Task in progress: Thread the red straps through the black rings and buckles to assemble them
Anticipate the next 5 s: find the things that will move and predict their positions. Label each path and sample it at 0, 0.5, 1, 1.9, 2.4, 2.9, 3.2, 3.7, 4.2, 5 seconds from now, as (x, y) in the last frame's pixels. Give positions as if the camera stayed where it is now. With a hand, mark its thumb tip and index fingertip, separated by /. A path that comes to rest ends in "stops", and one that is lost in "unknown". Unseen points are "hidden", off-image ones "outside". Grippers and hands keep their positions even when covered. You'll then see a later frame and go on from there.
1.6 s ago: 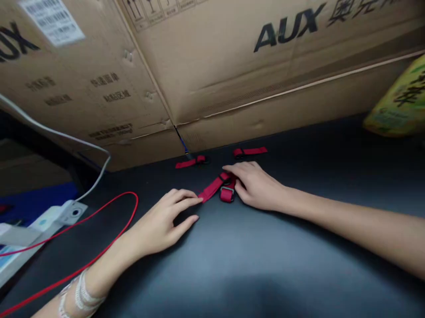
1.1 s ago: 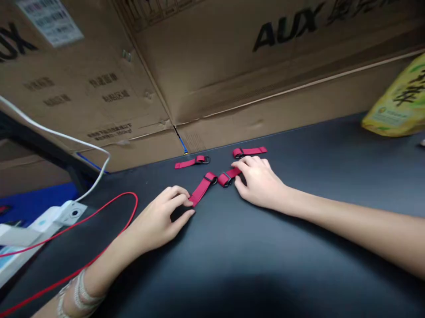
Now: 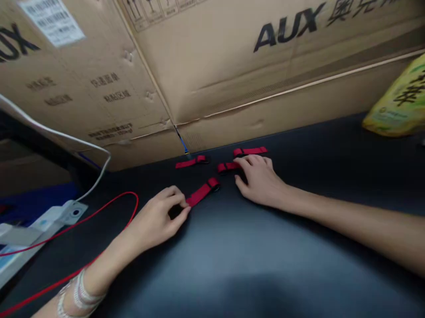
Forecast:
red strap with black ring: (203, 192) (196, 187) (192, 192) (192, 193) (181, 205) (202, 220) (202, 220) (201, 216) (199, 205) (198, 207)
red strap with black hook buckle: (229, 166) (223, 174) (213, 181) (213, 187) (216, 197) (213, 191) (217, 185) (224, 182) (228, 178) (230, 181)
left hand: (188, 207)/(184, 213) (182, 201)/(178, 206) (184, 201)/(181, 205) (186, 202)/(185, 204) (188, 206)/(188, 210) (188, 209)/(186, 212) (189, 208)/(187, 211) (191, 205)/(186, 209) (185, 204)/(190, 194) (183, 202)/(193, 197)
right hand: (237, 175)/(234, 162) (235, 178)/(230, 166) (233, 185)/(220, 174) (233, 189)/(214, 173) (230, 194)/(214, 177) (226, 196)/(215, 180) (226, 192)/(219, 176) (224, 196)/(220, 178) (225, 200)/(219, 190) (225, 196)/(222, 191)

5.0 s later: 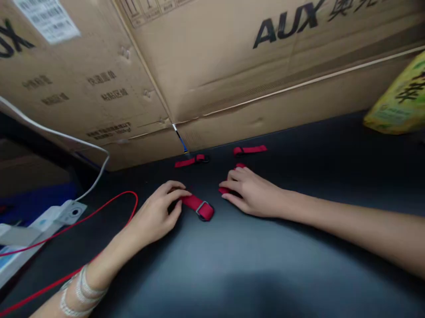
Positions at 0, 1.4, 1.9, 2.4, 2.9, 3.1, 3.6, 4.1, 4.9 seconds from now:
red strap with black ring: (197, 206) (187, 206) (191, 211) (181, 199) (185, 197) (186, 195) (188, 192) (195, 193) (193, 199)
red strap with black hook buckle: (230, 180) (269, 225) (242, 229) (231, 229) (227, 227) (235, 232) (248, 233) (260, 231) (233, 206)
left hand: (182, 201)/(192, 196) (176, 209)/(184, 219) (179, 219)/(188, 223) (176, 215)/(186, 227) (173, 213)/(184, 228) (171, 215)/(182, 230) (178, 208)/(188, 220) (180, 207)/(193, 208) (185, 214)/(197, 210)
right hand: (224, 196)/(221, 190) (227, 201)/(240, 198) (228, 197)/(240, 197) (228, 194)/(242, 198) (229, 196)/(245, 199) (228, 197)/(245, 200) (227, 203)/(243, 201) (226, 208)/(239, 203) (230, 213)/(234, 210)

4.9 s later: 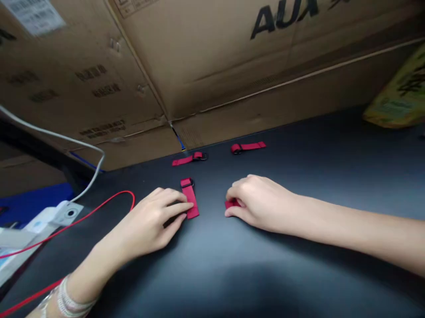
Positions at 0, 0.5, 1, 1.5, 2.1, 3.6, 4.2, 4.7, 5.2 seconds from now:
red strap with black ring: (190, 198) (188, 208) (181, 210) (174, 230) (178, 223) (188, 202) (188, 196) stops
red strap with black hook buckle: (232, 204) (230, 205) (229, 205) (235, 187) (225, 188) (216, 198) (231, 226) (213, 200) (213, 202)
left hand: (182, 214)/(195, 209) (187, 214)/(188, 210) (187, 213)/(192, 210) (185, 204)/(191, 208) (173, 206)/(190, 204) (180, 208)/(177, 208) (182, 208)/(173, 212) (179, 207)/(177, 208) (179, 208)/(177, 204)
right hand: (228, 212)/(232, 208) (230, 213)/(232, 211) (230, 211)/(232, 213) (232, 210)/(233, 215) (233, 206)/(224, 208) (241, 199)/(224, 202) (244, 199)/(227, 208) (244, 191)/(225, 189) (240, 191)/(223, 187)

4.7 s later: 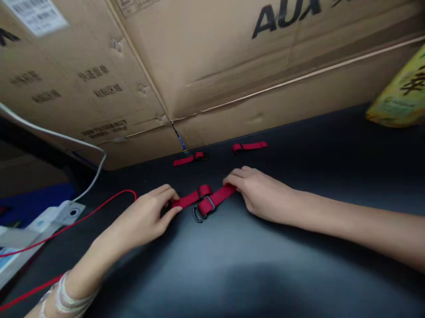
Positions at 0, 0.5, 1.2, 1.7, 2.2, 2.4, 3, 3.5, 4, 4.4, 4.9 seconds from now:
red strap with black ring: (191, 198) (192, 197) (191, 196) (186, 196) (192, 199) (192, 199) (192, 199) (189, 196) (185, 214) (184, 213) (184, 193)
red strap with black hook buckle: (215, 200) (215, 201) (212, 199) (230, 156) (224, 166) (223, 168) (237, 161) (251, 196) (253, 196) stops
left hand: (181, 206)/(179, 207) (181, 207)/(179, 203) (177, 205)/(178, 203) (170, 206)/(177, 203) (174, 209)/(181, 206) (173, 208)/(180, 206) (172, 207)/(180, 204) (170, 203)/(178, 198) (168, 202)/(183, 197) (171, 202)/(186, 194) (178, 203)/(181, 196)
right hand: (247, 190)/(227, 188) (242, 190)/(225, 186) (234, 184)/(218, 180) (239, 150)/(234, 142) (236, 160)/(228, 152) (241, 165)/(230, 159) (240, 170)/(240, 160) (242, 178)/(228, 182) (242, 177)/(230, 184) (244, 177)/(230, 185) (247, 177)/(231, 187)

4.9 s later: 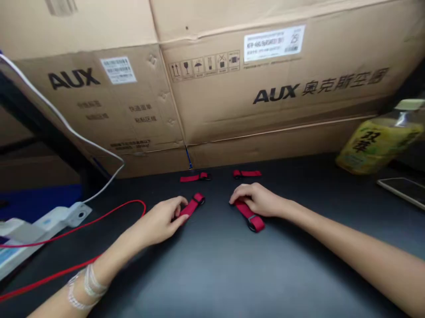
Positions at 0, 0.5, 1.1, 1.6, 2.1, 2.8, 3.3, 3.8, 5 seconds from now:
red strap with black ring: (192, 207) (182, 208) (181, 209) (189, 209) (167, 250) (180, 221) (178, 220) (182, 202) (181, 209)
red strap with black hook buckle: (248, 215) (250, 214) (246, 216) (240, 213) (235, 190) (226, 199) (237, 201) (242, 194) (253, 208)
left hand: (186, 215)/(188, 209) (183, 214)/(185, 209) (189, 218)/(186, 218) (177, 219)/(192, 210) (187, 216)/(190, 217) (187, 221)/(188, 218) (181, 223)/(189, 219) (166, 225)/(190, 221) (164, 213)/(181, 208)
right hand: (243, 199)/(230, 206) (244, 199)/(231, 205) (233, 206)/(231, 194) (236, 197)/(245, 196) (244, 193)/(252, 201) (241, 208)/(226, 210) (235, 203)/(238, 199) (240, 197)/(250, 198) (243, 193)/(252, 195)

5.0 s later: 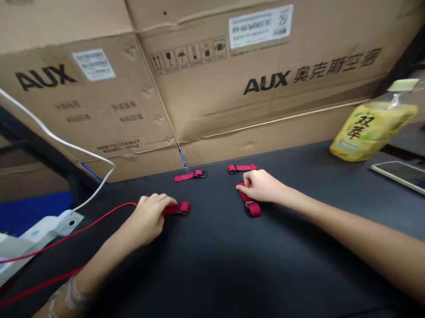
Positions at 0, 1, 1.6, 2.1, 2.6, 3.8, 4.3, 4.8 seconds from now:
red strap with black ring: (175, 209) (163, 207) (161, 203) (159, 201) (160, 203) (161, 206) (162, 205) (166, 220)
red strap with black hook buckle: (249, 202) (249, 181) (252, 173) (247, 170) (247, 178) (249, 181) (251, 183) (257, 184)
left hand: (158, 215)/(176, 208) (160, 209)/(160, 219) (154, 207)/(156, 212) (155, 204)/(155, 207) (156, 204)/(160, 202) (157, 206)/(163, 209) (163, 205)/(164, 206) (170, 205)/(166, 210)
right hand: (239, 188)/(248, 189) (255, 172)/(261, 176) (258, 165)/(264, 170) (257, 165)/(263, 171) (252, 169)/(258, 173) (252, 167)/(257, 166) (252, 169)/(257, 169) (251, 166)/(260, 171)

